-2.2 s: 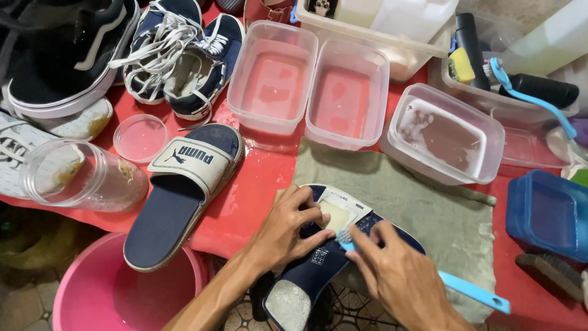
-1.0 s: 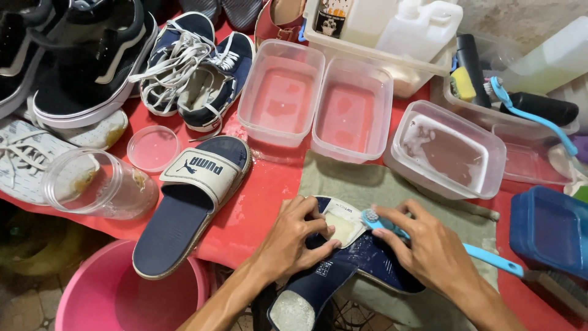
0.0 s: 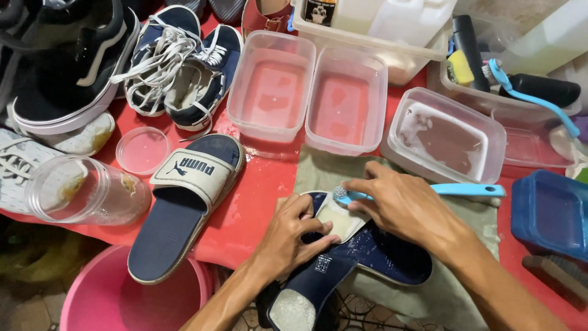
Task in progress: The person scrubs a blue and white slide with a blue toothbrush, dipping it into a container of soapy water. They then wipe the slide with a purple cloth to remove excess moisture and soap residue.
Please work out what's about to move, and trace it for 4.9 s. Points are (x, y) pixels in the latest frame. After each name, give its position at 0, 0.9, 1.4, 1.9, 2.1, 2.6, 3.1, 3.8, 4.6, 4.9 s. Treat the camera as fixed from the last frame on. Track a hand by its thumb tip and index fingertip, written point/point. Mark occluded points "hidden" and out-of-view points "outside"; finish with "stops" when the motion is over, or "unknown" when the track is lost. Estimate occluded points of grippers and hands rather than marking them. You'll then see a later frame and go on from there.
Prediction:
blue toothbrush: (421, 190) (433, 223) (408, 214) (442, 252) (437, 267) (452, 262) (451, 260) (438, 260) (403, 203) (403, 203)
left hand: (339, 238)/(327, 230) (338, 238)/(327, 232) (339, 238)/(328, 232) (340, 236)/(335, 217) (340, 239)/(343, 218) (339, 239)/(342, 217) (338, 238)/(343, 217) (338, 238)/(342, 216) (337, 241)/(333, 233) (340, 247)/(329, 210)
right hand: (349, 209)/(343, 186) (369, 227)/(360, 210) (351, 218)/(345, 195) (376, 245)/(373, 215) (364, 255)/(362, 226) (368, 243)/(372, 218) (373, 241)/(376, 213) (364, 255)/(362, 229) (346, 209)/(337, 188) (342, 209)/(333, 191)

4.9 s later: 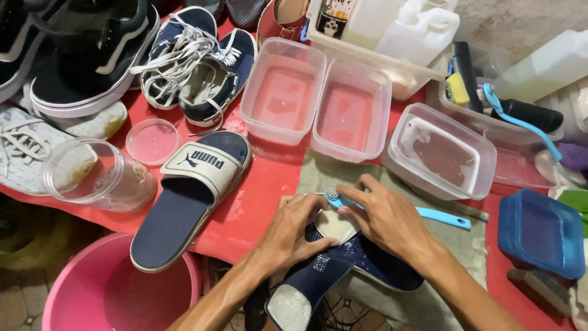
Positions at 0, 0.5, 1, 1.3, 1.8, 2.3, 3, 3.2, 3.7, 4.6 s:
blue toothbrush: (400, 208) (406, 210) (420, 214) (392, 199) (439, 218) (411, 218) (419, 212) (438, 223) (404, 208) (454, 261)
left hand: (338, 247)/(329, 211) (336, 246)/(322, 200) (336, 242)/(331, 219) (337, 244)/(327, 225) (339, 244)/(330, 225) (338, 242)/(327, 229) (338, 242)/(332, 223) (339, 242)/(330, 223) stops
right hand: (341, 211)/(334, 194) (343, 209)/(337, 198) (358, 214)/(354, 200) (334, 207)/(331, 193) (374, 220)/(362, 204) (353, 218)/(350, 193) (353, 213)/(347, 195) (371, 225)/(361, 204) (345, 210)/(339, 194) (382, 247)/(378, 226)

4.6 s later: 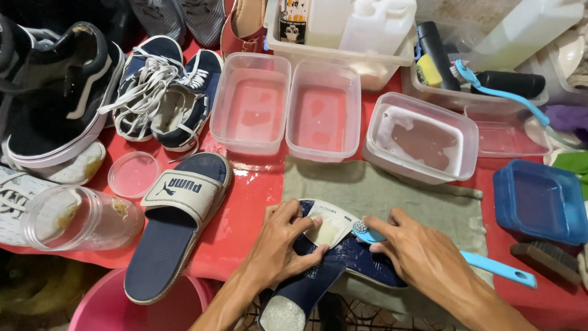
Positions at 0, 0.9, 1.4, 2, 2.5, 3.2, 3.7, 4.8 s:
blue toothbrush: (446, 252) (418, 279) (419, 271) (436, 249) (425, 218) (490, 145) (484, 166) (449, 167)
left hand: (326, 248)/(317, 224) (325, 243)/(319, 226) (325, 243)/(319, 227) (326, 245)/(319, 229) (324, 243)/(319, 226) (326, 243)/(316, 234) (325, 242)/(319, 227) (328, 249)/(322, 204)
right hand: (373, 246)/(367, 224) (346, 262)/(343, 236) (358, 258)/(343, 234) (365, 238)/(363, 205) (360, 224)/(347, 204) (470, 142)/(459, 147) (466, 155)/(472, 175) (455, 171)/(443, 153)

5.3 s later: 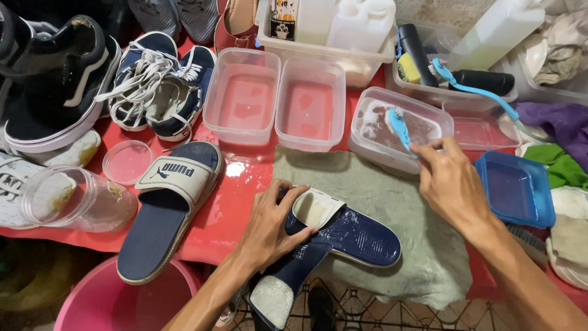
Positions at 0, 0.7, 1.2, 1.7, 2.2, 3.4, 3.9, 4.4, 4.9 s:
navy and white Puma slide: (336, 230) (336, 229) (334, 229) (334, 227) (325, 224) stops
blue toothbrush: (416, 154) (406, 168) (390, 198) (392, 200) (400, 203) stops
purple cloth: (556, 127) (556, 127) (556, 127) (556, 127) (556, 127) hidden (563, 186) (343, 213) (345, 228)
left hand: (316, 230)/(308, 186) (315, 230)/(306, 195) (304, 219)/(300, 198) (279, 205)/(279, 194) (274, 203)/(271, 189) (356, 204)/(354, 179) (428, 242)/(483, 162) (335, 196)/(369, 134) (334, 198)/(342, 163)
right hand: (424, 162)/(412, 144) (390, 177)/(394, 151) (385, 205)/(382, 190) (377, 204)/(373, 188) (444, 171)/(453, 149) unknown

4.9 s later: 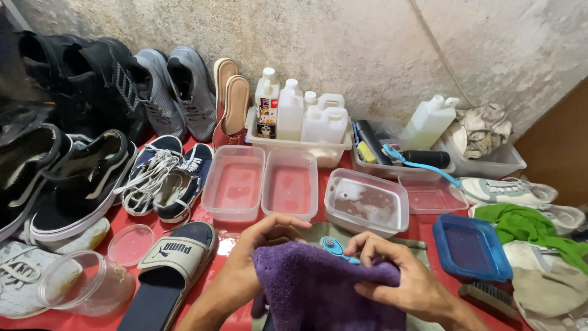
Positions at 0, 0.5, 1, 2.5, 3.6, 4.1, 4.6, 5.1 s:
purple cloth: (323, 290) (313, 277) (368, 257) (334, 304) (285, 276) (288, 277) (286, 282) (375, 326)
left hand: (305, 259)/(309, 231) (290, 254)/(302, 242) (328, 274)/(337, 231) (270, 283)/(283, 248) (263, 299)/(261, 253) (261, 299)/(260, 252) (262, 307)/(260, 255) (260, 309)/(279, 277)
right hand: (355, 290)/(366, 275) (362, 280)/(352, 259) (368, 250)/(372, 213) outside/(332, 293) (285, 287)/(274, 260) (287, 286)/(281, 260) (273, 289)/(260, 274) outside/(364, 310)

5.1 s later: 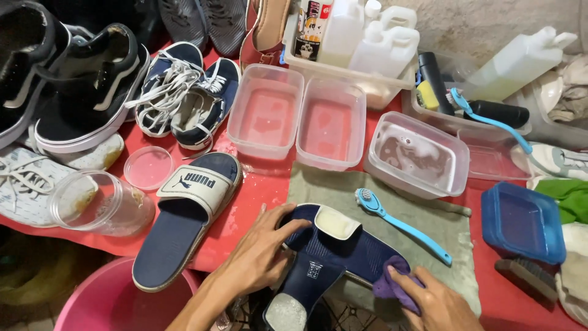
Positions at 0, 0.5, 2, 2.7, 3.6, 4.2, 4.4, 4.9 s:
purple cloth: (397, 283) (391, 275) (316, 285) (390, 280) (337, 238) (394, 284) (367, 295) (365, 272)
left hand: (285, 255)/(308, 227) (271, 254)/(310, 214) (288, 324)/(303, 275) (319, 262)/(310, 257) (302, 222)/(325, 221) (320, 237)/(326, 225) (331, 248)/(323, 229) (330, 238)/(323, 229)
right hand: (401, 306)/(386, 266) (393, 304)/(387, 259) (329, 293)/(311, 273) (398, 269)/(400, 251) (349, 255)/(321, 237) (345, 299)/(337, 290) (370, 297)/(360, 294) (363, 280)/(351, 251)

